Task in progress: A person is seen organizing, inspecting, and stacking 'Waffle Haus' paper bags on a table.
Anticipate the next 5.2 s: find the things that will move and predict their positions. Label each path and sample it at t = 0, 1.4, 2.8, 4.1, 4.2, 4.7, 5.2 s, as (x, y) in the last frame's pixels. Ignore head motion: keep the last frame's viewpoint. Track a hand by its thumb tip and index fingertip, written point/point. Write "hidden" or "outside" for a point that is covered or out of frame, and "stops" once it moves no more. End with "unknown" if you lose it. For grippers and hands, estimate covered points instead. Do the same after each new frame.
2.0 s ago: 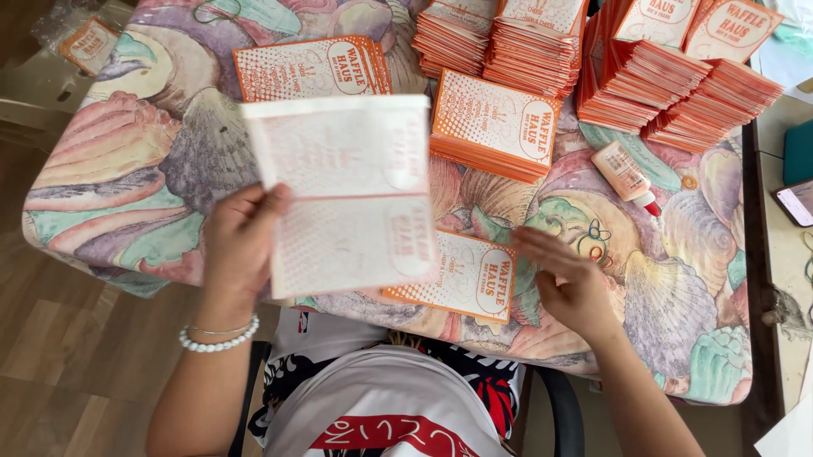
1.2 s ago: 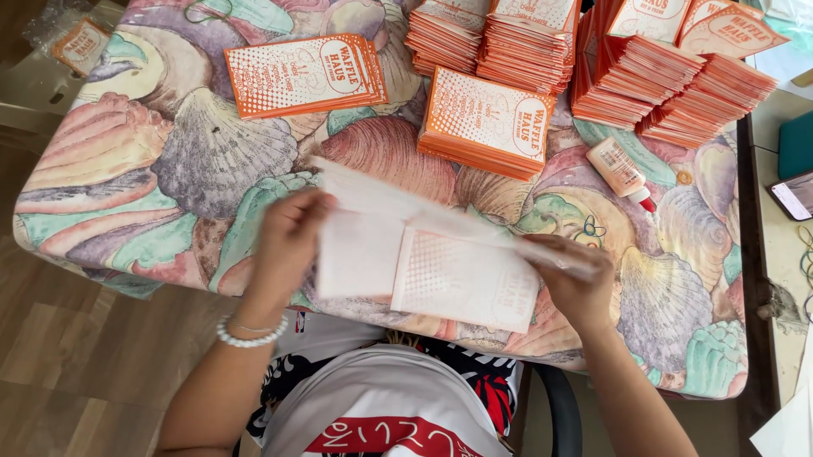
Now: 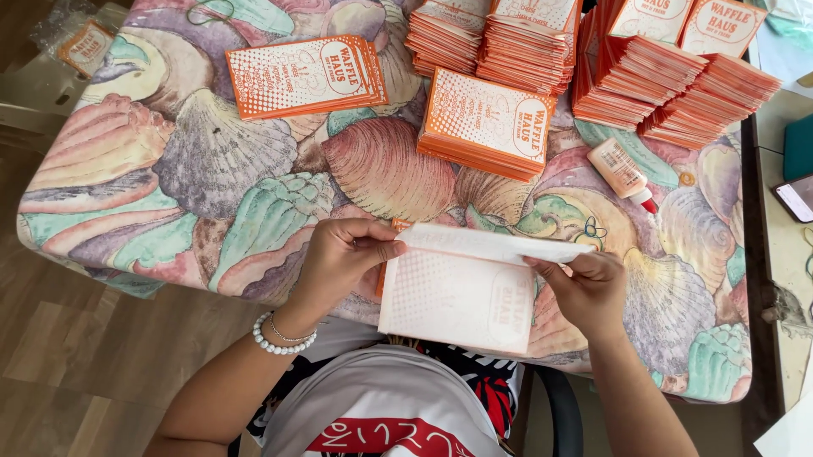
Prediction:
orange and white Waffle Haus paper bag: hidden hidden (454, 266) (473, 262) (478, 295) (453, 251) hidden
orange and white Waffle Haus paper bag: (300, 77) (310, 113) (374, 264) (352, 239) (340, 222) (446, 315) (449, 275)
left hand: (404, 243)/(400, 236) (288, 130)/(294, 127) (383, 227)/(386, 240) (337, 205)/(333, 220) (285, 194)/(281, 208) (377, 281)/(395, 278) (320, 154)/(317, 115)
right hand: (541, 264)/(550, 252) (515, 224)/(493, 224) (513, 246)/(522, 252) (551, 261)/(556, 258) (543, 269)/(535, 271) (544, 312)/(541, 260) (464, 315)/(464, 289)

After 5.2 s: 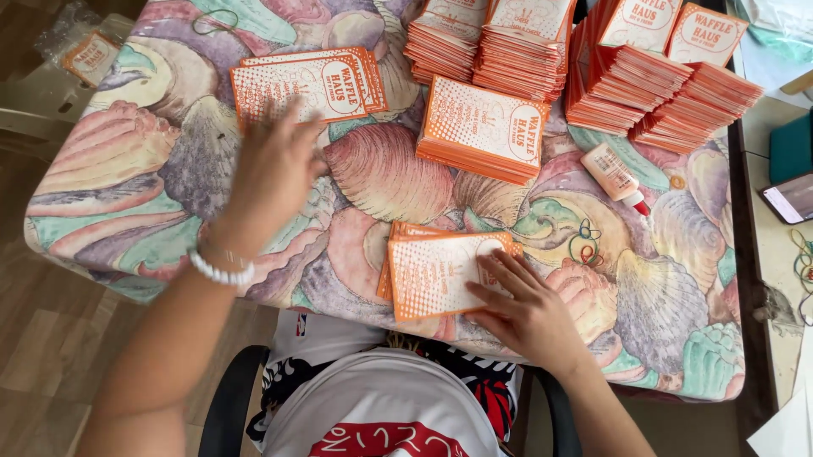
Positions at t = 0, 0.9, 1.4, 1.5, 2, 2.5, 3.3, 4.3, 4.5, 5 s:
orange and white Waffle Haus paper bag: hidden hidden (467, 264) (466, 263) (465, 270) (512, 289) hidden hidden hidden hidden
orange and white Waffle Haus paper bag: hidden hidden hidden hidden (331, 240) (421, 272) (470, 282) (502, 304) stops
orange and white Waffle Haus paper bag: (299, 89) (441, 257) (378, 227) (367, 223) (324, 202) (328, 208) (335, 220) (461, 268) (461, 268) hidden
orange and white Waffle Haus paper bag: hidden (315, 84) (315, 84) (315, 84) (315, 84) (315, 84) (315, 84) (320, 106) (361, 157) (423, 260)
left hand: (323, 159)/(321, 121) (375, 248)/(383, 243) (392, 236)/(387, 255) (385, 238)/(382, 258) (287, 190)/(282, 204) (363, 221)/(357, 242) (263, 206)/(270, 183) (308, 134)/(314, 130) (322, 161)/(316, 152) (355, 274)/(354, 196)
right hand: (465, 315)/(465, 289) (481, 259)/(488, 244) (519, 251)/(524, 265) (518, 253)/(522, 272) (530, 258)/(509, 264) (486, 267)/(501, 228) (517, 265)/(499, 265) (552, 245)/(538, 231) (539, 230)/(537, 213) (507, 233)/(504, 228)

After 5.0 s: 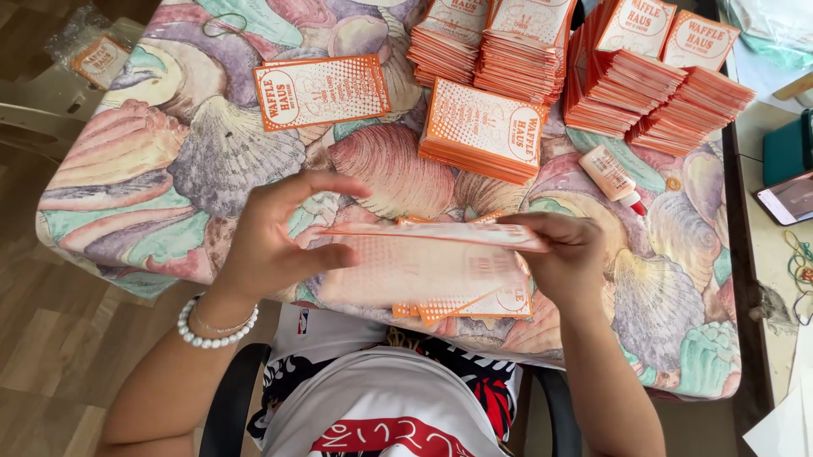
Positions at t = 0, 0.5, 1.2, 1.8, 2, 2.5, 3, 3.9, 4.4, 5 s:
orange and white Waffle Haus paper bag: (426, 254) (368, 215) (297, 168) (308, 188) (304, 186) (302, 188) (304, 192) (392, 308) (451, 264) (443, 255)
left hand: (361, 263)/(361, 190) (381, 224)/(385, 233) (241, 174)/(234, 195) (252, 178)/(248, 198) (248, 176)/(246, 196) (248, 179)/(246, 190) (252, 184)/(249, 193) (378, 233)/(388, 247) (406, 238)/(419, 233) (399, 224)/(406, 227)
right hand: (506, 229)/(504, 225) (517, 239)/(517, 241) (538, 255)/(512, 248) (486, 303)/(476, 300) (500, 291)/(483, 291) (520, 267)/(502, 235) (499, 284)/(491, 257) (501, 289)/(494, 284) (514, 307)/(514, 313) (471, 287)/(465, 245)

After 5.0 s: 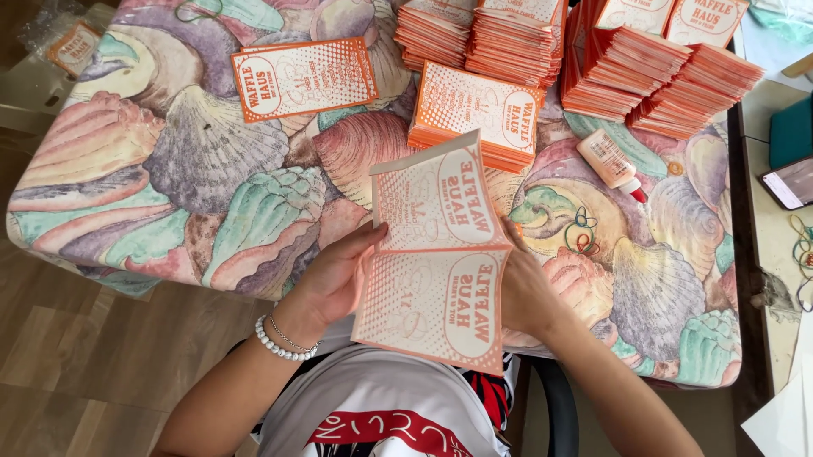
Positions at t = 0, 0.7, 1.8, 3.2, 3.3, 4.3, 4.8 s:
orange and white Waffle Haus paper bag: (434, 251) (461, 256) (472, 257) (474, 261) (474, 261) (474, 261) hidden
orange and white Waffle Haus paper bag: (304, 79) (304, 79) (304, 79) (323, 101) (351, 126) (471, 354) (393, 293)
left hand: (388, 220)/(396, 223) (384, 223)/(385, 238) (406, 239)/(436, 248) (293, 137)/(294, 136) (291, 136)/(297, 131) (456, 351)/(458, 247) (382, 260)/(363, 287)
right hand: (464, 283)/(459, 240) (514, 239)/(525, 226) (568, 239)/(550, 192) (486, 231)/(494, 186) (500, 214)/(507, 180) (459, 352)/(489, 321) (493, 323)/(572, 213)

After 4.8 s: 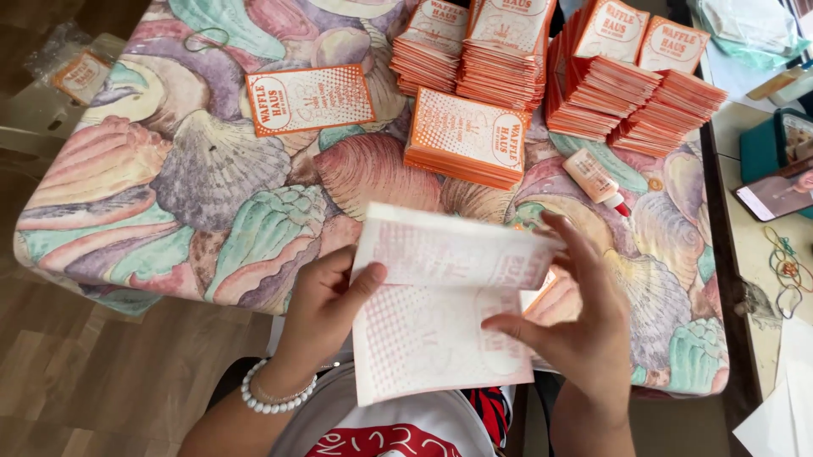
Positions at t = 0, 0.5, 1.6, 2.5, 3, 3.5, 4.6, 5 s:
orange and white Waffle Haus paper bag: (447, 298) (459, 271) (452, 260) (445, 258) (474, 273) (431, 239) stops
orange and white Waffle Haus paper bag: (405, 289) (376, 278) (353, 225) (344, 204) (288, 180) (470, 297) (446, 300) (446, 300)
orange and white Waffle Haus paper bag: (310, 99) (310, 99) (310, 99) (310, 99) (310, 99) (310, 99) (379, 139) (407, 238)
left hand: (383, 269)/(365, 295) (369, 255)/(374, 279) (382, 253)/(377, 232) (375, 243)/(336, 272) (256, 199)/(252, 180) (408, 306)/(434, 274) (316, 179)/(323, 183) (350, 213)/(355, 210)
right hand: (490, 327)/(559, 221) (522, 258)/(567, 203) (511, 250)/(540, 190) (498, 252)/(510, 239) (535, 258)/(522, 264) (504, 332)/(540, 235) (522, 236)/(534, 194) (469, 259)/(481, 227)

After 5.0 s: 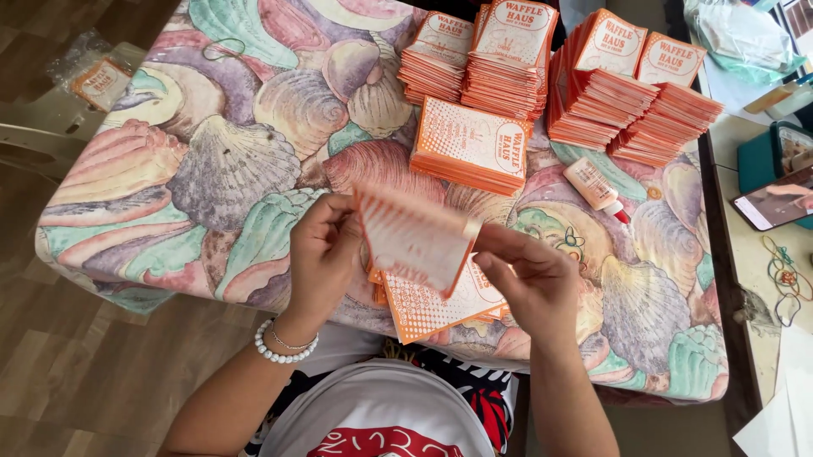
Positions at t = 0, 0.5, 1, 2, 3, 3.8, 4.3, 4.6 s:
orange and white Waffle Haus paper bag: hidden hidden hidden (453, 299) (448, 255) (454, 260) (499, 283) (499, 283)
orange and white Waffle Haus paper bag: hidden hidden hidden hidden hidden (294, 191) (412, 218) (447, 238)
orange and white Waffle Haus paper bag: (413, 239) (388, 267) (419, 310) hidden (363, 257) hidden hidden (348, 234)
left hand: (358, 214)/(363, 212) (343, 216)/(344, 212) (359, 315)/(392, 263) (371, 246)/(388, 252) (369, 241)/(368, 262) (243, 186)/(247, 197) (340, 197)/(342, 213) (342, 207)/(345, 229)
right hand: (472, 260)/(483, 230) (435, 319)/(441, 306) (488, 287)/(486, 290) (507, 287)/(530, 261) (502, 249)/(509, 222) (522, 266)/(517, 261) (510, 237)/(524, 202) (512, 225)/(515, 232)

